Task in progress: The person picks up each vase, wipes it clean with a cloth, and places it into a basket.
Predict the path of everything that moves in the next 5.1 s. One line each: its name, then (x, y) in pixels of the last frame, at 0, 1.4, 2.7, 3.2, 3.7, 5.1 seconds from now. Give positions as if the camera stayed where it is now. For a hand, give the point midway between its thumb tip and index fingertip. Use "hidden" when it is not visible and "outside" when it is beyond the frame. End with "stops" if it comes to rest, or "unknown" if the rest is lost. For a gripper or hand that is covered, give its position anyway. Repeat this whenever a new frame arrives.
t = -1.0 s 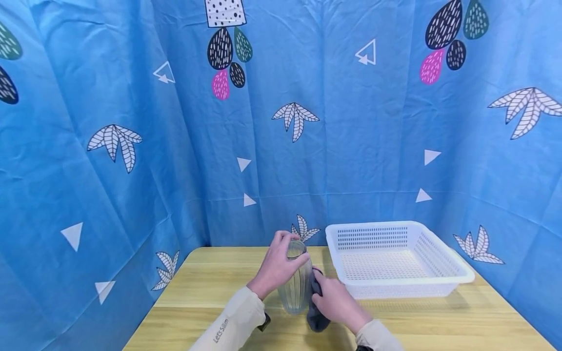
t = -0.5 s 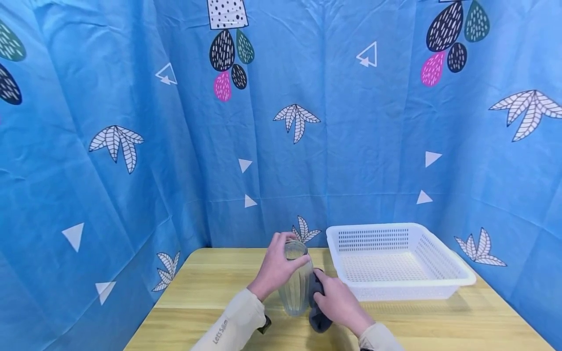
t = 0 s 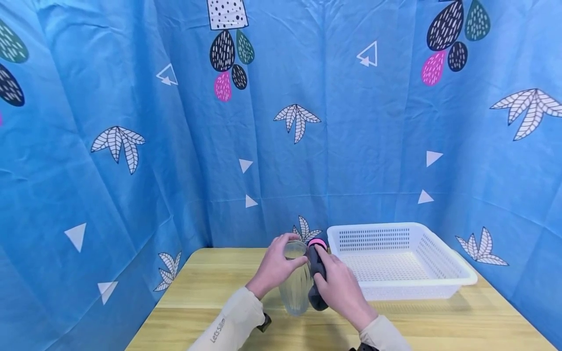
dark gray cloth with pink trim: (316, 276) (317, 273) (319, 277) (318, 290) (318, 311) (318, 308)
right hand: (314, 260) (314, 257) (315, 260) (314, 273) (312, 288) (314, 283)

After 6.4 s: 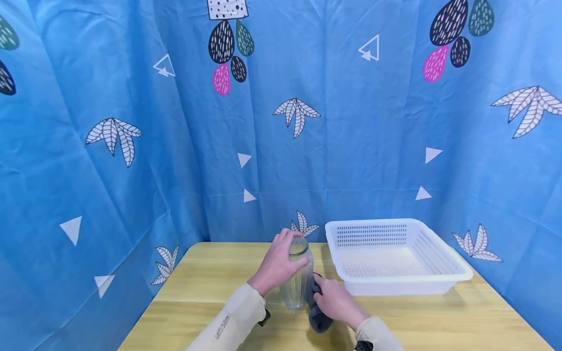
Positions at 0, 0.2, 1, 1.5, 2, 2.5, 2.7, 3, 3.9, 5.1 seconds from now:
dark gray cloth with pink trim: (315, 306) (317, 296) (315, 279) (311, 305) (316, 269) (314, 280) (313, 293) (312, 304) (312, 281) (314, 278)
right hand: (310, 284) (311, 275) (312, 263) (306, 284) (313, 252) (312, 266) (310, 274) (310, 283) (312, 266) (312, 262)

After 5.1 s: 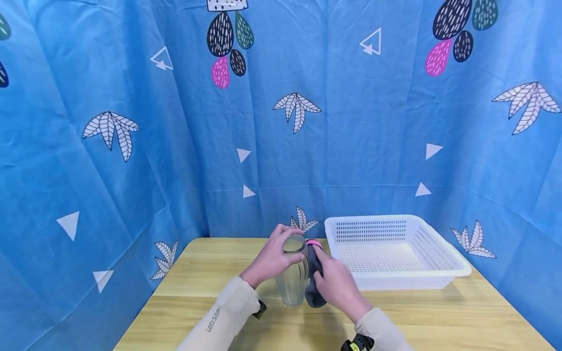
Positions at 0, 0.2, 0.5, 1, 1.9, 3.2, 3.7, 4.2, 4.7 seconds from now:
dark gray cloth with pink trim: (313, 274) (312, 291) (313, 299) (314, 267) (314, 301) (312, 300) (312, 267) (310, 288) (311, 290)
right hand: (312, 258) (310, 271) (309, 278) (311, 253) (308, 280) (308, 279) (310, 251) (307, 271) (307, 270)

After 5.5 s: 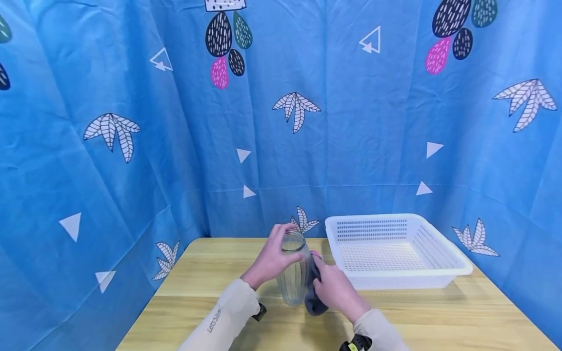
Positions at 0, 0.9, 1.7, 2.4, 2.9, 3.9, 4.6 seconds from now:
dark gray cloth with pink trim: (313, 286) (314, 268) (313, 299) (314, 266) (313, 302) (314, 275) (315, 297)
right hand: (310, 268) (312, 254) (310, 277) (313, 251) (311, 279) (311, 259) (310, 277)

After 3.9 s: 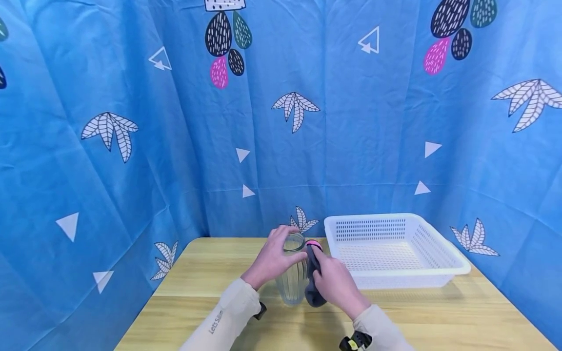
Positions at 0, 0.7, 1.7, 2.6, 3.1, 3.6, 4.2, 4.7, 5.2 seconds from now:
dark gray cloth with pink trim: (313, 274) (314, 296) (311, 294) (314, 266) (313, 302) (314, 281) (314, 280) (314, 300) (316, 270)
right hand: (310, 258) (309, 276) (309, 275) (311, 250) (308, 278) (310, 263) (310, 263) (309, 279) (313, 254)

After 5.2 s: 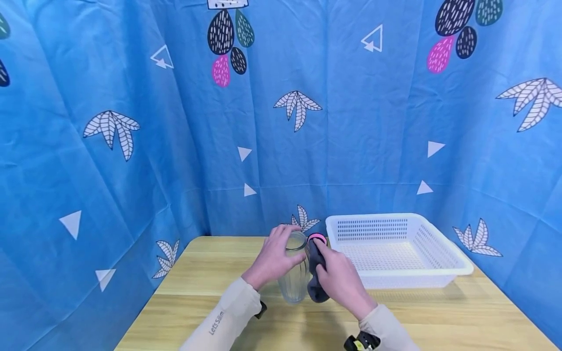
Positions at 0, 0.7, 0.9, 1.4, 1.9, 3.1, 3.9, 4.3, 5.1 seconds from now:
dark gray cloth with pink trim: (316, 268) (312, 298) (312, 298) (314, 267) (313, 280) (313, 266) (314, 292) (315, 268) (314, 300)
right hand: (313, 253) (308, 275) (309, 276) (311, 251) (309, 263) (310, 249) (309, 272) (313, 251) (309, 279)

